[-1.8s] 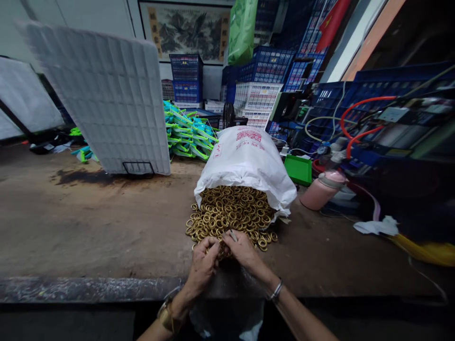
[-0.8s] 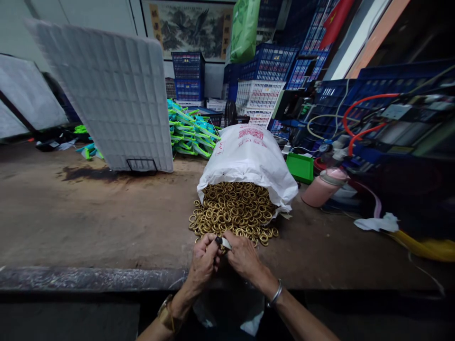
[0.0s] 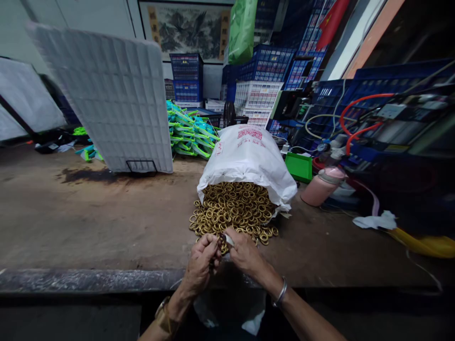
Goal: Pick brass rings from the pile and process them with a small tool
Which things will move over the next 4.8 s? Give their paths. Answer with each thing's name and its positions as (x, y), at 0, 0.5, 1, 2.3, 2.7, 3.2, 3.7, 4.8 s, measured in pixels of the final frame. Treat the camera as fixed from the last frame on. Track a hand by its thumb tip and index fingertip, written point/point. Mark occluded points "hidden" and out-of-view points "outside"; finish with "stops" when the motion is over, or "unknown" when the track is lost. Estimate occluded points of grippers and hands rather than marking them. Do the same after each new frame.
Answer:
small white-handled knife: (228, 240) (225, 242) (237, 232) (228, 238) (230, 235) (233, 237) (224, 246) hidden
handful of brass rings: (221, 246) (221, 249) (213, 256) (217, 253) (219, 250) (220, 248) (219, 251) hidden
right hand: (235, 246)/(226, 245) (232, 248)/(224, 248) (233, 232)/(232, 239) (219, 237)/(225, 247) (221, 234)/(225, 244) (225, 235)/(227, 246) (231, 252)/(223, 252) unknown

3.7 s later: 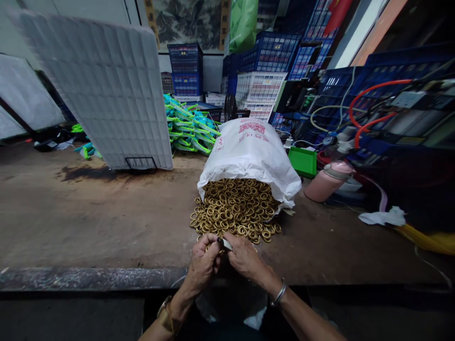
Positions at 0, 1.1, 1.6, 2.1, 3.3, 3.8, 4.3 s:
small white-handled knife: (225, 243) hidden (246, 217) (255, 245) (254, 284) (261, 280) (267, 277)

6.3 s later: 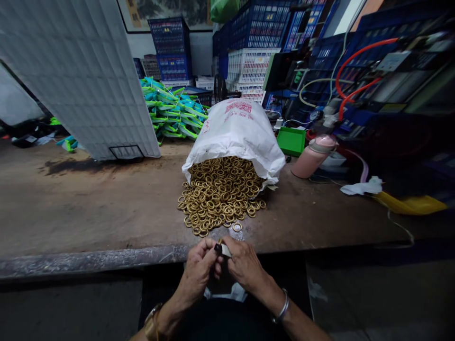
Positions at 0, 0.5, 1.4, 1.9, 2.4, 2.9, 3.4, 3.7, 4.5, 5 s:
small white-handled knife: (223, 249) (244, 227) (235, 235) (232, 239) (230, 239) (224, 246) (222, 245) (224, 246) (253, 210) (253, 215)
brass ring: (237, 226) (237, 226) (223, 237) (219, 238) (216, 240) (216, 244) (214, 245) (216, 247) (211, 263) hidden
left hand: (220, 246)/(218, 251) (221, 251)/(221, 258) (214, 240)/(209, 241) (214, 236)/(216, 240) (217, 240)/(217, 249) (215, 240)/(215, 246) (217, 241)/(215, 250) (216, 245)/(214, 254) (214, 242)/(218, 248) (217, 244)/(212, 250)
right hand: (228, 253)/(221, 252) (249, 232)/(243, 228) (226, 232)/(228, 235) (222, 236)/(223, 239) (220, 235)/(226, 245) (227, 250)/(220, 251) (230, 252)/(221, 248) (234, 253)/(223, 246) (253, 211)/(252, 210) (255, 216)/(252, 215)

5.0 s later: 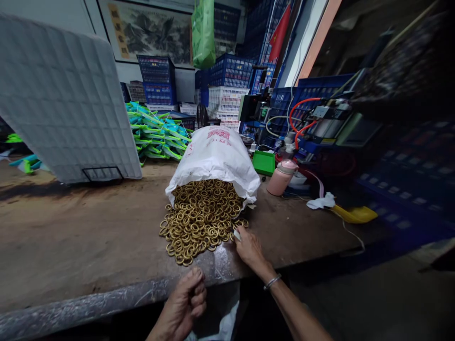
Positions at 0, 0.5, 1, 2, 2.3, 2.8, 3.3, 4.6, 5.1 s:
small white-handled knife: (237, 235) (240, 241) (226, 251) (215, 258) (211, 266) (208, 268) (209, 269) (220, 249) (216, 247)
brass ring: hidden (233, 242) (220, 255) (202, 267) (202, 268) (200, 268) (200, 270) (205, 260) hidden
left hand: (202, 272)/(197, 280) (205, 272)/(201, 279) (207, 259)/(206, 260) (200, 265)/(199, 275) (200, 264)/(199, 272) (201, 264)/(199, 272) (199, 266)/(198, 275) (201, 262)/(203, 260) unknown
right hand: (238, 236)/(236, 236) (238, 242)/(237, 241) (230, 255)/(224, 251) (205, 256)/(206, 266) (210, 266)/(207, 271) (216, 274)/(207, 270) (216, 275)/(206, 271) (207, 251)/(211, 253) unknown

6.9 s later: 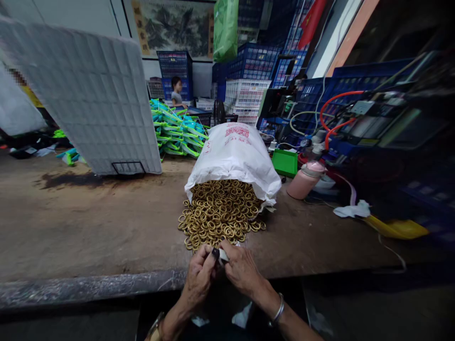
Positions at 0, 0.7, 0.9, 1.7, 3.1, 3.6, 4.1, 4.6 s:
small white-handled knife: (221, 254) (245, 224) (241, 224) (249, 230) (228, 242) (231, 240) (226, 247) (223, 251)
handful of brass rings: (213, 256) (211, 276) (208, 278) (212, 264) (206, 255) (210, 265) stops
left hand: (216, 250)/(215, 262) (217, 255)/(219, 262) (213, 254)/(217, 256) (217, 247)/(216, 252) (215, 249)/(215, 250) (213, 248)/(213, 254) stops
right hand: (232, 261)/(221, 256) (242, 223)/(243, 222) (242, 225)/(240, 224) (242, 225)/(242, 232) (216, 241)/(222, 249) (219, 241)/(222, 253) (215, 243)/(218, 253) (222, 252)/(220, 257)

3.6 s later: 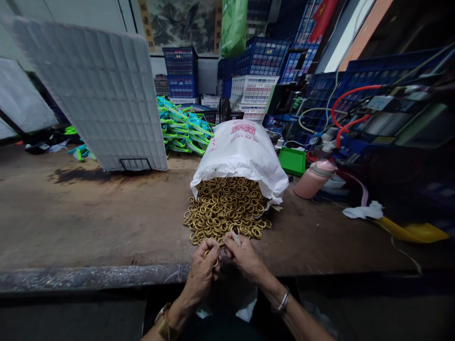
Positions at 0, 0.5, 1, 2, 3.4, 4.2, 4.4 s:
small white-handled knife: (236, 237) (232, 244) (228, 247) (239, 229) (237, 235) (235, 234) (228, 244)
handful of brass rings: (215, 260) (215, 263) (215, 264) (214, 271) (209, 248) hidden hidden
right hand: (224, 238)/(227, 249) (220, 239)/(223, 249) (228, 249)/(226, 253) (239, 230)/(238, 229) (226, 234)/(226, 236) (227, 232)/(226, 240) (230, 247)/(225, 248)

